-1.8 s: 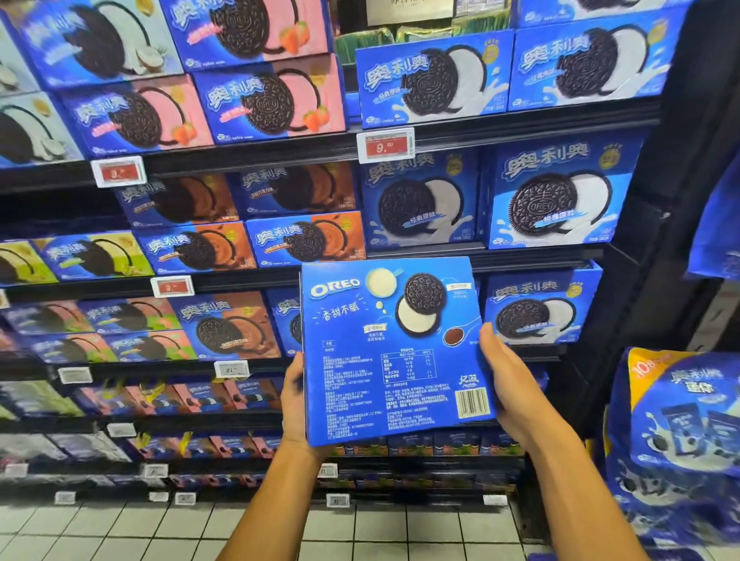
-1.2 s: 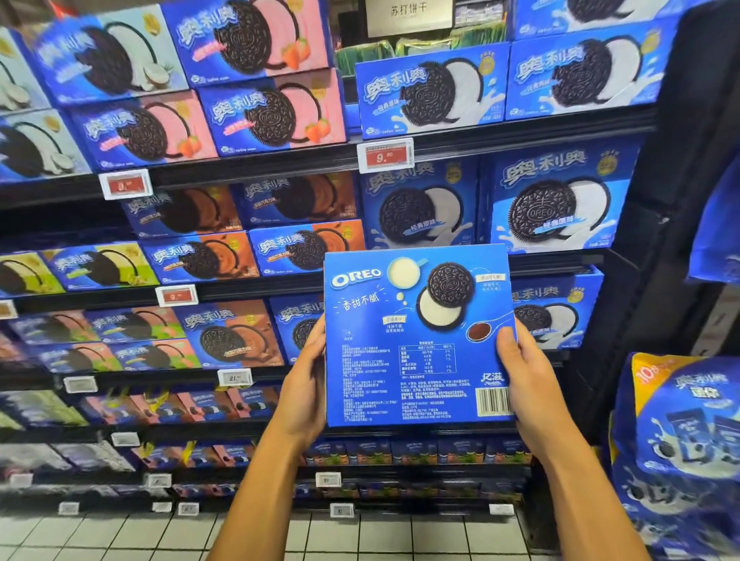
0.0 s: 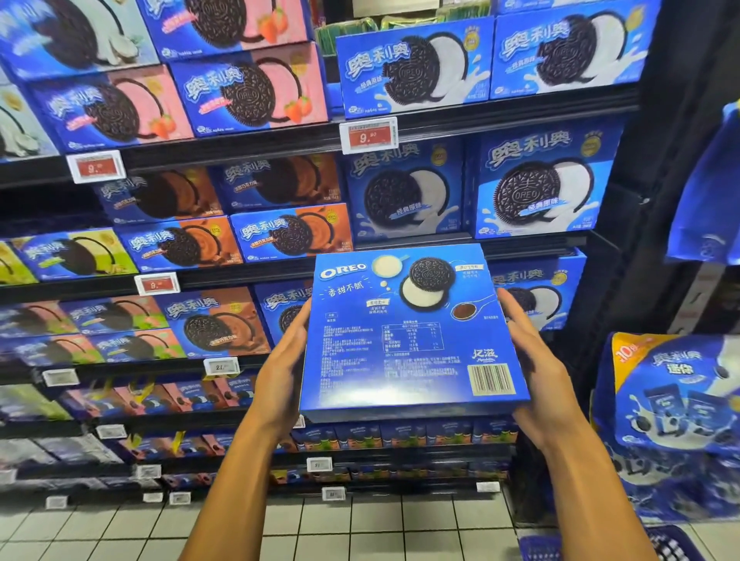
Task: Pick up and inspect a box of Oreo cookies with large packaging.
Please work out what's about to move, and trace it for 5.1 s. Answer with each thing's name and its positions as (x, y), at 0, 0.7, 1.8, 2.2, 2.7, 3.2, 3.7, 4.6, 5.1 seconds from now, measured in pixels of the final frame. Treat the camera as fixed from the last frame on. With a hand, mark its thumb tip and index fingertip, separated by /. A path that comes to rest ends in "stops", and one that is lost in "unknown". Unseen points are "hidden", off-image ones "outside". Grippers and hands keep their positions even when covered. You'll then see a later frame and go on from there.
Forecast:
large blue Oreo box: (410, 330) (406, 327) (330, 311) (258, 313) (221, 299) (195, 307) (200, 310) (216, 329) (178, 305)
left hand: (307, 324)/(320, 297) (322, 322)/(331, 308) (260, 338)/(234, 292) (193, 337)/(165, 291) (158, 339)/(133, 297) (143, 335)/(126, 308) (126, 341)/(114, 298) (136, 335)/(123, 291) (97, 321)/(100, 293)
right hand: (505, 320)/(493, 293) (486, 311)/(466, 312) (403, 318)/(415, 272) (330, 323)/(334, 271) (269, 323)/(282, 272) (260, 327)/(247, 284) (271, 310)/(259, 281) (278, 332)/(276, 336) (264, 302)/(259, 279)

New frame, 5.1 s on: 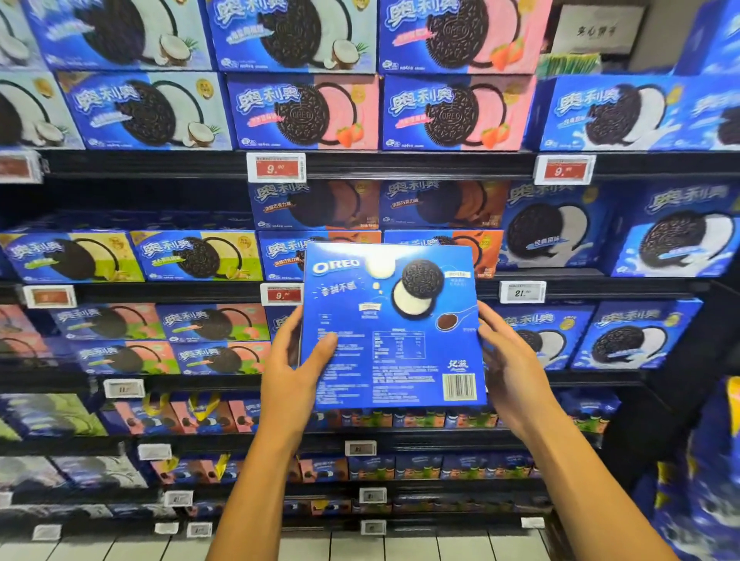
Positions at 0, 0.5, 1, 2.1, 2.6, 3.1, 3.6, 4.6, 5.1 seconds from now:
large blue Oreo box: (392, 325) (387, 330) (386, 324) (373, 320) (374, 313) (399, 326) (396, 313) (369, 325) (393, 307)
left hand: (329, 337)/(309, 305) (316, 349)/(312, 328) (328, 354)/(344, 344) (330, 348)/(340, 359) (314, 335)/(317, 326) (335, 335)/(316, 305) (341, 320)/(311, 285) (309, 304)/(345, 294) (315, 284)/(355, 288)
right hand: (475, 327)/(464, 303) (478, 328)/(466, 306) (427, 349)/(439, 287) (387, 348)/(401, 288) (438, 326)/(432, 281) (455, 342)/(451, 318) (449, 327)/(456, 298) (454, 300)/(443, 284) (479, 293)/(457, 285)

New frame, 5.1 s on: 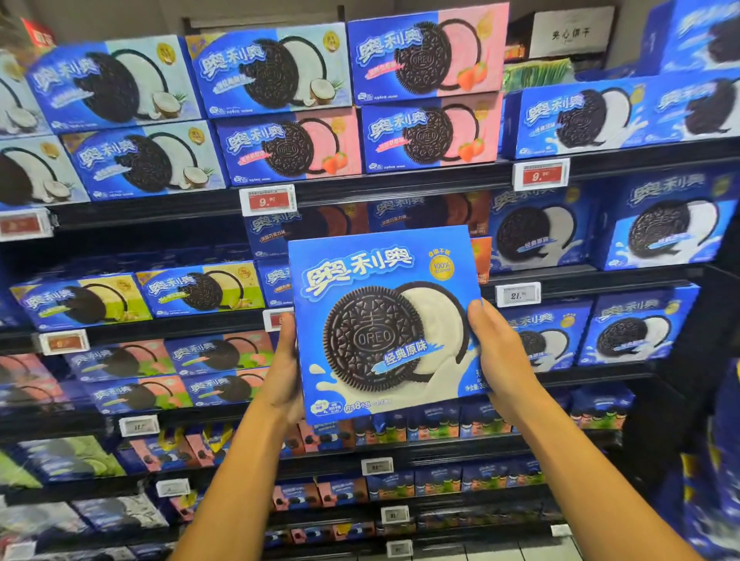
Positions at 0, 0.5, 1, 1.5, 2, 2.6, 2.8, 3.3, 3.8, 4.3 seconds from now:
large blue Oreo box: (387, 322) (415, 302) (489, 293) (559, 276) (552, 257) (550, 240) (547, 237) (543, 234) (545, 233) (551, 231)
left hand: (309, 308)/(350, 307) (340, 291)/(350, 274) (432, 301)/(413, 272) (513, 284)/(498, 258) (515, 261)/(502, 242) (514, 239)/(506, 224) (514, 237)/(503, 226) (509, 242)/(488, 225) (511, 242)/(485, 220) (516, 241)/(505, 235)
right hand: (468, 301)/(448, 295) (498, 294)/(483, 277) (573, 283)/(554, 273) (632, 274)/(627, 268) (615, 252)/(608, 257) (611, 230)/(615, 222) (608, 229)/(612, 220) (598, 232)/(606, 224) (599, 229)/(608, 221) (594, 231)/(588, 228)

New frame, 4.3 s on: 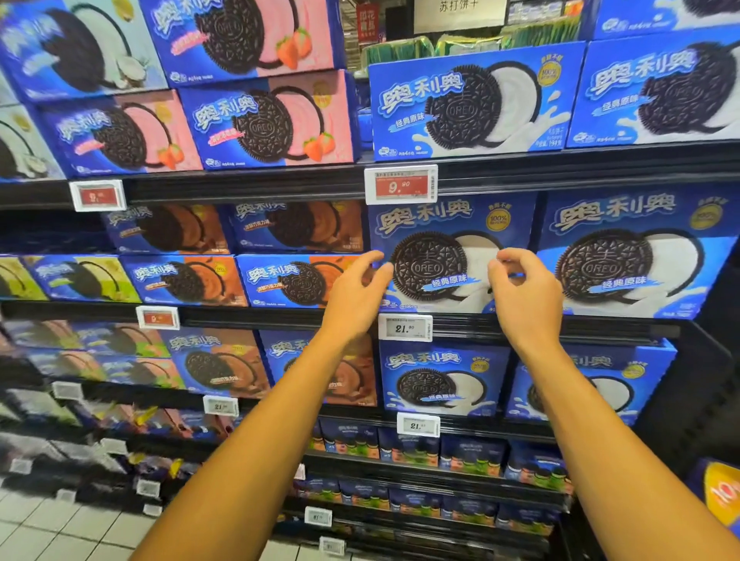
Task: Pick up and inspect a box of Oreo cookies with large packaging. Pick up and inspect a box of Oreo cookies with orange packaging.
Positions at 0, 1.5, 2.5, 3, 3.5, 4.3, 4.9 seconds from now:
orange and blue Oreo box: (166, 228) (166, 228) (156, 246) (140, 298) (163, 415) (195, 449) (209, 446)
left hand: (386, 265)/(385, 255) (76, 215)/(87, 211) (84, 248)/(84, 226) (31, 323)/(45, 301) (19, 447)/(89, 412) (68, 482)/(93, 437) (82, 458)/(111, 427)
right hand: (495, 262)/(494, 257) (219, 240)/(219, 216) (193, 249)/(204, 224) (182, 319)/(220, 297) (212, 431)/(254, 398) (256, 475)/(283, 435) (270, 473)/(290, 441)

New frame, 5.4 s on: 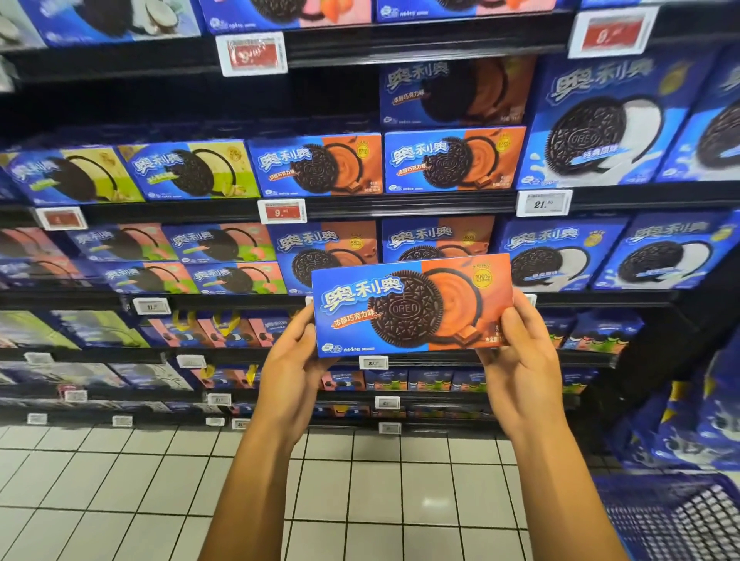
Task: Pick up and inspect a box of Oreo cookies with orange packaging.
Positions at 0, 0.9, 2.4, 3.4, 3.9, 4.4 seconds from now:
orange and blue Oreo box: (413, 305) (449, 306) (469, 357) (437, 286) (397, 290) (389, 293)
left hand: (316, 322)/(327, 300) (450, 335)/(426, 270) (473, 375)/(460, 312) (378, 315)/(387, 301) (378, 302)/(393, 302) (367, 294)/(380, 291)
right hand: (503, 313)/(499, 290) (459, 338)/(442, 337) (476, 360)/(455, 353) (466, 303)/(503, 276) (388, 347)/(427, 283) (383, 352)/(417, 284)

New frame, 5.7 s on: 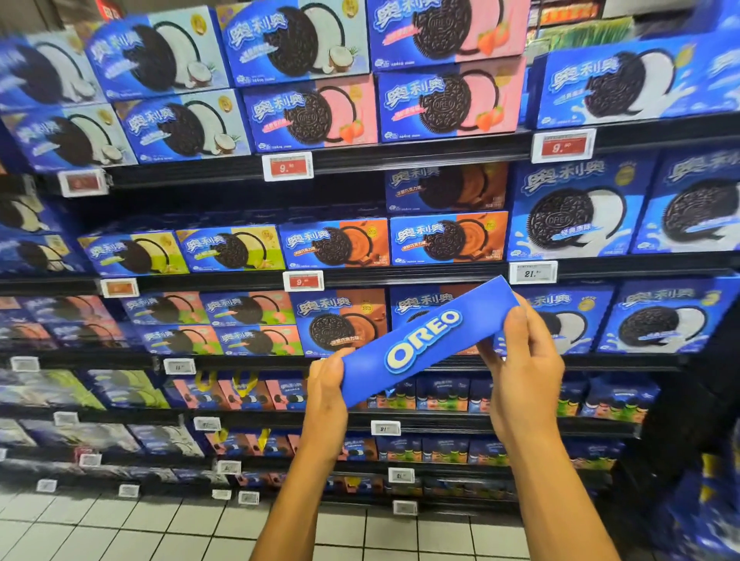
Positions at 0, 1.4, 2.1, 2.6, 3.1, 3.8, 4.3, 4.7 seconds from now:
orange and blue Oreo box: (425, 340) (402, 351) (406, 339) (389, 345) (371, 339) (370, 349) (333, 290) (309, 250)
left hand: (337, 358)/(359, 356) (310, 332)/(344, 331) (306, 308)/(334, 305) (317, 341)/(322, 326) (302, 341)/(299, 318) (305, 357)/(284, 303) (271, 308)/(241, 256) (255, 258)/(243, 228)
right hand: (514, 311)/(502, 293) (487, 335)/(489, 313) (496, 325)/(485, 315) (485, 337)/(474, 311) (451, 350)/(458, 318) (440, 348)/(454, 315) (400, 310)/(413, 286) (364, 251)/(369, 228)

